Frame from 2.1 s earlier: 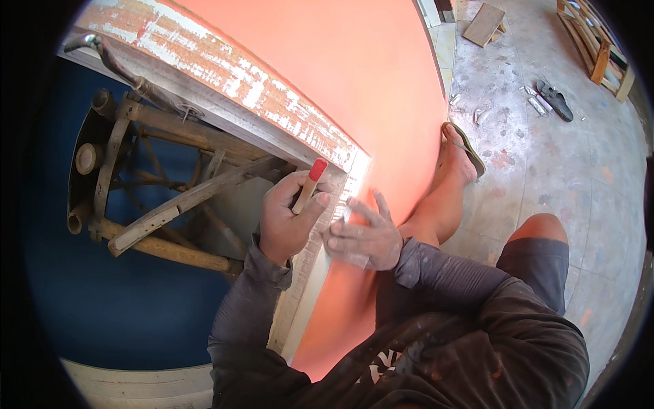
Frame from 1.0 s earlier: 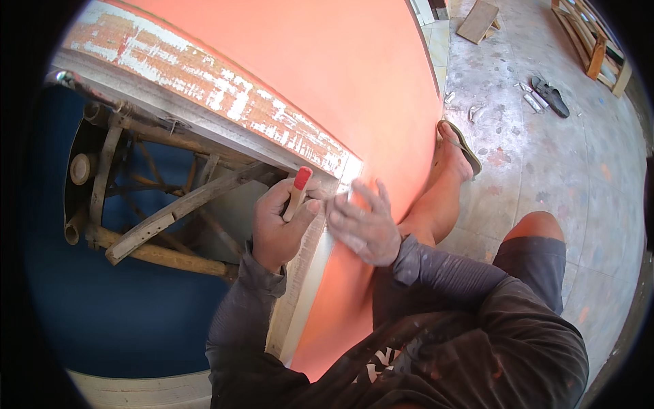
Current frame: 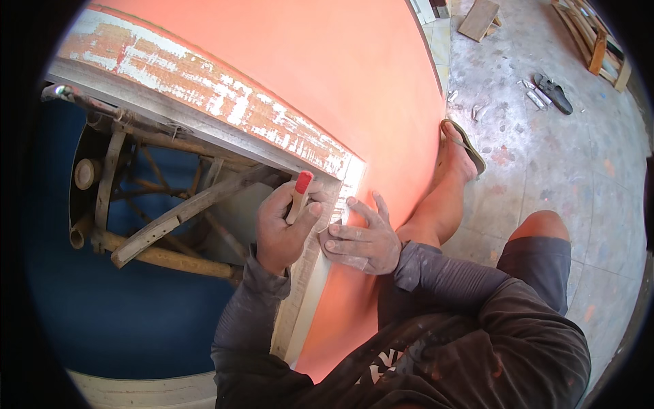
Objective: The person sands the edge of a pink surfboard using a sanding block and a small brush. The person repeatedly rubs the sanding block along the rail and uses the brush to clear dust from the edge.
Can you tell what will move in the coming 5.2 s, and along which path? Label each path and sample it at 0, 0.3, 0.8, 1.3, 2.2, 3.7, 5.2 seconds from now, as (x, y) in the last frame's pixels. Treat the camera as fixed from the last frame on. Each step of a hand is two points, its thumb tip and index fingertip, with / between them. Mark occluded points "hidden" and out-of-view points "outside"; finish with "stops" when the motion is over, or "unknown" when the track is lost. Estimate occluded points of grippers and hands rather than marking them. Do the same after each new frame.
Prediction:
wooden paintbrush with red tip: (297, 201) (296, 201) (296, 204) (243, 215) hidden (296, 203) (288, 188)
folded piece of sandpaper: (331, 244) (337, 223) (333, 248) (328, 250) (326, 254) (352, 231) hidden
left hand: (318, 205)/(315, 191) (317, 205)/(313, 191) (318, 206)/(315, 191) (269, 215)/(279, 188) outside (327, 209)/(326, 192) (310, 199)/(318, 180)
right hand: (339, 255)/(328, 246) (341, 238)/(332, 220) (338, 262)/(326, 247) (333, 264)/(323, 251) (334, 260)/(323, 247) (347, 233)/(337, 216) (359, 232)/(345, 221)

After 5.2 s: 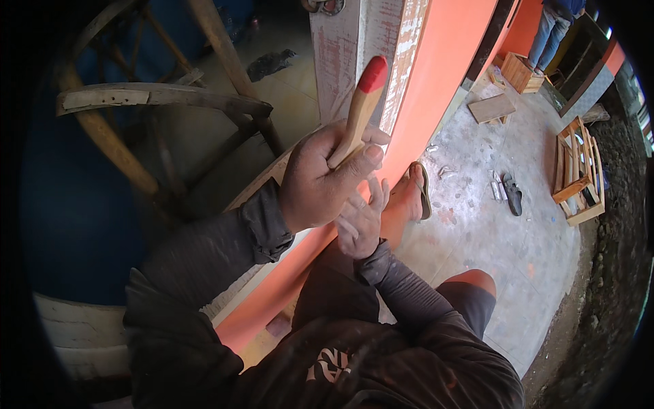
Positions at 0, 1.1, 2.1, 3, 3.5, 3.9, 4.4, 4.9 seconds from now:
wooden paintbrush with red tip: (350, 131) (324, 124) (314, 119) (313, 121) (320, 122) (321, 123) (322, 123) (326, 126)
folded piece of sandpaper: hidden (316, 233) (334, 195) (335, 194) (350, 183) (329, 203) (349, 183) (365, 170)
left hand: (375, 153)/(380, 142) (352, 134)/(363, 128) (338, 127)/(351, 122) (335, 126)/(351, 126) (346, 133)/(359, 127) (346, 133)/(358, 129) (345, 136)/(359, 131) (351, 139)/(361, 131)
right hand: (338, 211)/(334, 194) (322, 225)/(318, 205) (332, 210)/(331, 189) (334, 206)/(336, 185) (345, 196)/(345, 176) (331, 213)/(328, 193) (344, 197)/(346, 174) (350, 190)/(356, 167)

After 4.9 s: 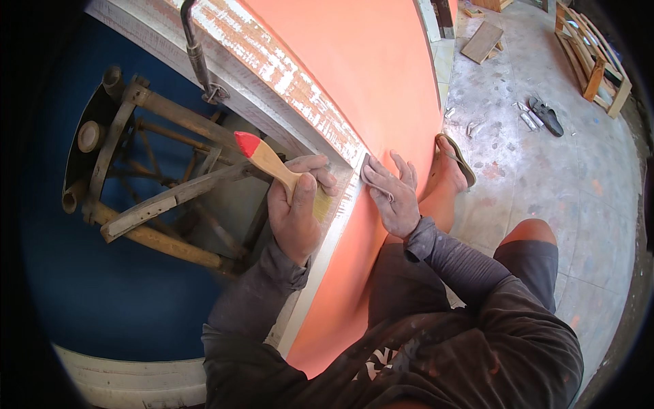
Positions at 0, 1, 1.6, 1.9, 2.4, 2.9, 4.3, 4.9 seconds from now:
folded piece of sandpaper: (371, 177) (350, 209) (335, 249) (360, 190) (349, 207) (337, 234) (338, 233) (334, 249)
right hand: (366, 200)/(360, 178) (353, 220)/(344, 201) (343, 258)/(330, 244) (360, 208)/(350, 188) (354, 221)/(344, 198) (345, 243)/(333, 224) (342, 248)/(334, 227) (343, 253)/(333, 235)

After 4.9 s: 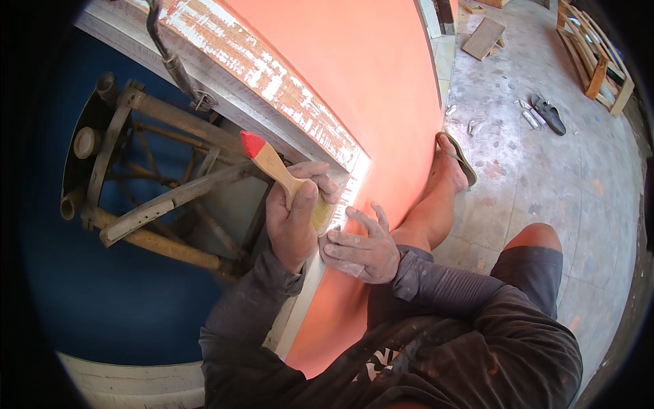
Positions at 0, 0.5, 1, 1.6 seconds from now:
folded piece of sandpaper: (332, 253) (327, 270) (330, 266) (344, 235)
right hand: (342, 257)/(331, 240) (338, 271)/(325, 260) (340, 269)/(328, 256) (345, 248)/(337, 231)

